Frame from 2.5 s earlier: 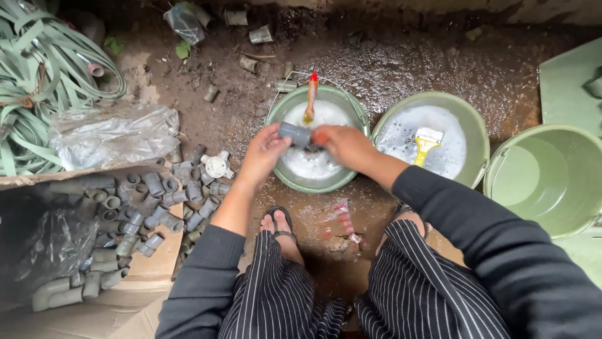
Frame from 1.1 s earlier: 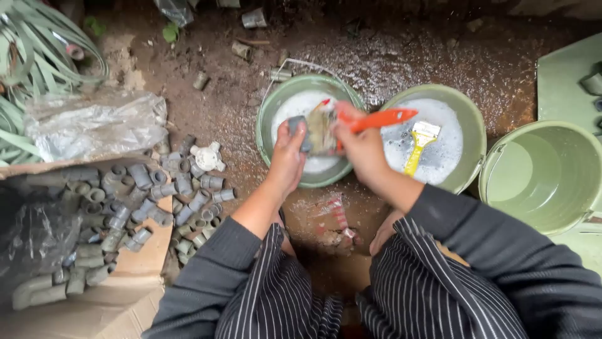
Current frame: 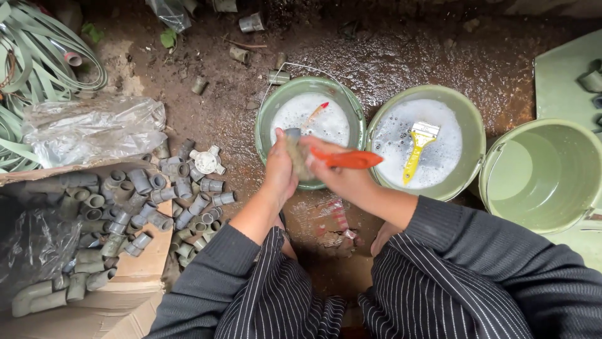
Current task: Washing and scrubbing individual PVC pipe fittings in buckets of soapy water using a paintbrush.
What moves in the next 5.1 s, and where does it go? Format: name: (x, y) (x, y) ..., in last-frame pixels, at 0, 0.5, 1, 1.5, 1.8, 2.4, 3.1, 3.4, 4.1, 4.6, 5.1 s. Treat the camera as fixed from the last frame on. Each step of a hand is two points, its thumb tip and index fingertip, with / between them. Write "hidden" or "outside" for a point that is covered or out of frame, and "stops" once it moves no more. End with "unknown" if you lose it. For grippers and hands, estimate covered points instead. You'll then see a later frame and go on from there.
short gray PVC coupling: (293, 136) (296, 147) (299, 156) (278, 145) (268, 145) (269, 143) (270, 142) (276, 134) (293, 150) (302, 151) (289, 139)
wide orange-handled paintbrush: (331, 159) (328, 160) (340, 155) (319, 173) (309, 181) (293, 167) (326, 171) (336, 149) stops
small red-tipped wooden paintbrush: (314, 115) (314, 115) (314, 115) (314, 115) (314, 115) (314, 115) (314, 115) (315, 123) (318, 141) (333, 147) (341, 129)
left hand: (280, 132)/(303, 132) (282, 130)/(306, 136) (276, 132)/(311, 143) (247, 128)/(290, 139) (234, 124)/(279, 138) (273, 127)/(286, 136) (251, 121)/(284, 136) (271, 126)/(286, 125) (296, 156)/(305, 139) (305, 158)/(314, 145) (305, 146)/(296, 130)
right hand: (307, 161)/(300, 140) (311, 159)/(305, 141) (321, 147)/(312, 129) (307, 174)/(286, 160) (309, 182)/(289, 169) (306, 168)/(292, 151) (332, 171)/(307, 160) (313, 145)/(292, 134) (323, 148)/(318, 144) (330, 157)/(318, 160) (358, 150)/(350, 143)

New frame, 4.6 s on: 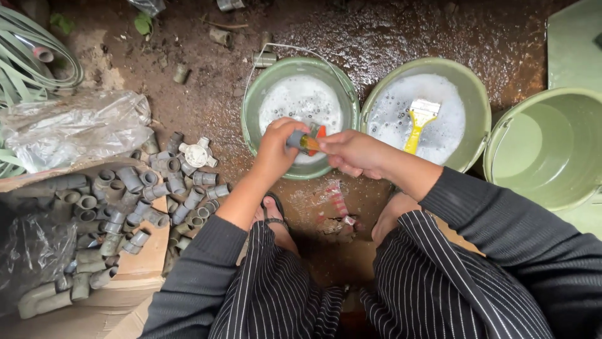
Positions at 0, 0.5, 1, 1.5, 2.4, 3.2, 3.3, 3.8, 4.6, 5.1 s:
short gray PVC coupling: (295, 140) (280, 129) (274, 119) (274, 133) (286, 134) (288, 117) (293, 123) (319, 114) hidden hidden
gray-green PVC elbow: hidden hidden hidden hidden hidden hidden hidden hidden (302, 109) (283, 129)
wide orange-handled paintbrush: (318, 137) (318, 137) (318, 137) (318, 137) (318, 137) (318, 137) (318, 137) (318, 137) (330, 143) (316, 127)
small red-tipped wooden paintbrush: (315, 145) (336, 124) (303, 138) (308, 147) (335, 105) (323, 122) (325, 125) (357, 80) hidden hidden
left hand: (299, 148)/(308, 133) (297, 135)/(288, 119) (264, 107)/(294, 108) (261, 120)/(287, 127) (270, 125)/(294, 124) (293, 123)/(286, 107) (290, 131)/(288, 117) (328, 127)/(322, 99) (286, 141)/(298, 130) (281, 113)/(299, 112)
right hand: (324, 146)/(313, 151) (352, 139)/(343, 132) (319, 152)/(306, 139) (337, 154)/(320, 147) (348, 139)/(347, 135) (342, 140)/(328, 126) (345, 140)/(332, 126) (376, 97)/(361, 76) (350, 147)/(350, 148) (331, 128)/(333, 111)

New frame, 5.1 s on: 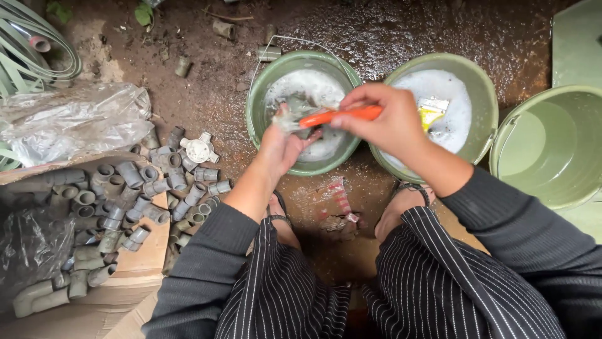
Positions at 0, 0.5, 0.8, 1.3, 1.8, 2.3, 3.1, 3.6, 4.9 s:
gray-green PVC elbow: (287, 121) (292, 121) (298, 128) (303, 127) (291, 124) (294, 125) (296, 121) stops
wide orange-handled paintbrush: (329, 117) (347, 133) (340, 146) (346, 139) (337, 161) (336, 168) (348, 147) (344, 161) (367, 91)
left hand: (286, 105)/(303, 104) (279, 104)/(302, 104) (282, 109)/(300, 114) (286, 106)/(305, 114) (281, 116)/(302, 119) (274, 107)/(299, 126) (271, 109)/(301, 111) (274, 109)/(286, 105) (273, 110)/(298, 107)
right hand: (339, 120)/(342, 103) (344, 135)/(327, 122) (338, 147)/(321, 132) (332, 139)/(323, 115) (324, 160)/(321, 153) (321, 158)/(314, 151) (336, 146)/(327, 133) (334, 135)/(327, 118) (343, 91)/(342, 99)

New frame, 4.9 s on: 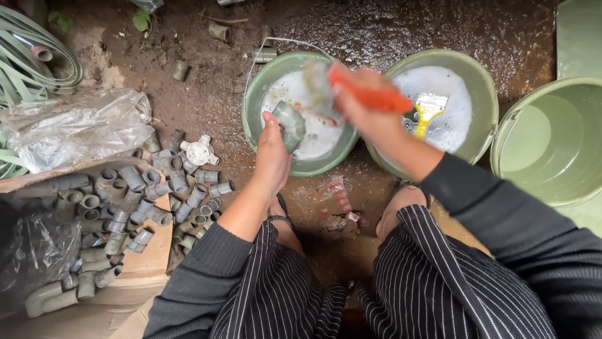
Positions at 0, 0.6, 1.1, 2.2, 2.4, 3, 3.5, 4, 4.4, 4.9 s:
gray-green PVC elbow: (292, 123) (287, 127) (278, 119) (284, 124) stops
wide orange-handled paintbrush: (356, 92) (343, 149) (327, 138) (332, 141) (335, 145) (336, 138) (332, 149) (335, 149) (335, 150) (340, 159)
left hand: (265, 113)/(292, 109) (267, 114)/(298, 115) (244, 117)/(268, 90) (255, 114)/(280, 106) (259, 117)/(277, 106) (261, 120)/(280, 111) (264, 118)/(286, 112) (263, 117)/(292, 115) (262, 117)/(286, 113) (263, 120)/(280, 108)
right hand: (335, 92)/(334, 101) (332, 151)/(319, 138) (317, 153)/(334, 132) (319, 149)/(336, 132) (325, 153)/(336, 136) (325, 149)/(337, 131) (322, 156)/(336, 145) (324, 155)/(338, 143) (324, 156)/(340, 146) (315, 153)/(333, 161)

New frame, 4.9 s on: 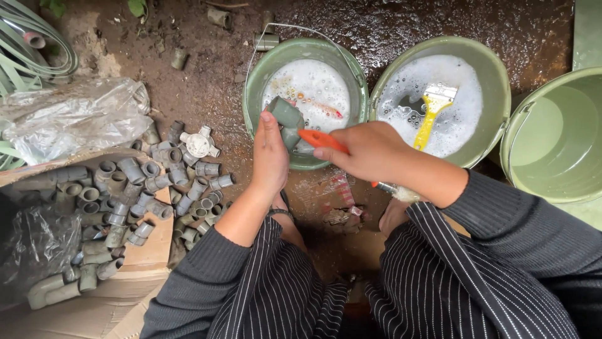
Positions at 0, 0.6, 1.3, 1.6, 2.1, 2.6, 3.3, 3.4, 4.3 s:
gray-green PVC elbow: (289, 120) (291, 118) (309, 140) (301, 112) (312, 113) (299, 120) (296, 129) (299, 115) (254, 117)
wide orange-handled paintbrush: (344, 153) (347, 150) (337, 133) (356, 105) (367, 105) (364, 106) (355, 114) (338, 144) (314, 114)
left hand: (264, 111)/(282, 98) (263, 114)/(280, 95) (301, 109)/(313, 120) (291, 117)/(299, 106) (309, 119)/(314, 103) (297, 119)/(305, 111) (274, 110)/(305, 117) (279, 105)/(303, 114) (228, 100)/(263, 102)
right hand: (319, 146)/(337, 154) (322, 140)/(339, 150) (322, 135)/(336, 125) (345, 101)/(358, 91) (344, 104)/(365, 85) (337, 120)/(354, 109) (335, 128)/(359, 125) (324, 148)/(339, 151) (315, 107)/(308, 86)

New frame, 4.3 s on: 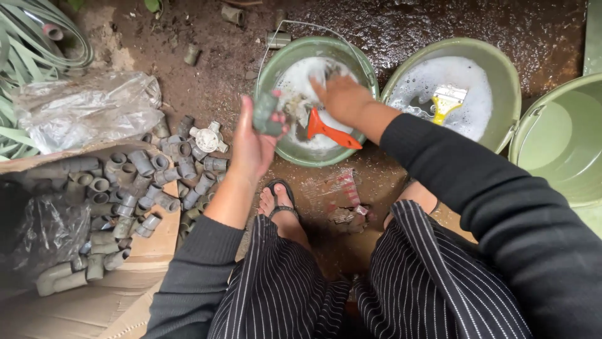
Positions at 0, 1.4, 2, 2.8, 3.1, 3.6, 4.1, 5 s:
gray-green PVC elbow: (265, 115) (294, 123) (294, 121) (294, 128) (303, 129) (284, 112) (300, 120) (296, 105)
small red-tipped wooden paintbrush: hidden (332, 129) (326, 140) (337, 127) (332, 132) (325, 124) (328, 140) (352, 123)
left hand: (241, 98)/(274, 100) (273, 97)/(290, 119) (262, 100)/(289, 118) (274, 96)/(301, 128) (317, 123)/(317, 132) (268, 91)/(293, 105) (300, 105)/(307, 119) (288, 91)/(293, 82)
right hand: (324, 107)/(317, 86) (362, 137)/(355, 134) (354, 144)/(336, 133) (362, 138)/(339, 128) (346, 134)/(331, 128) (352, 137)/(335, 123) (342, 146)/(326, 140) (372, 131)/(358, 118)

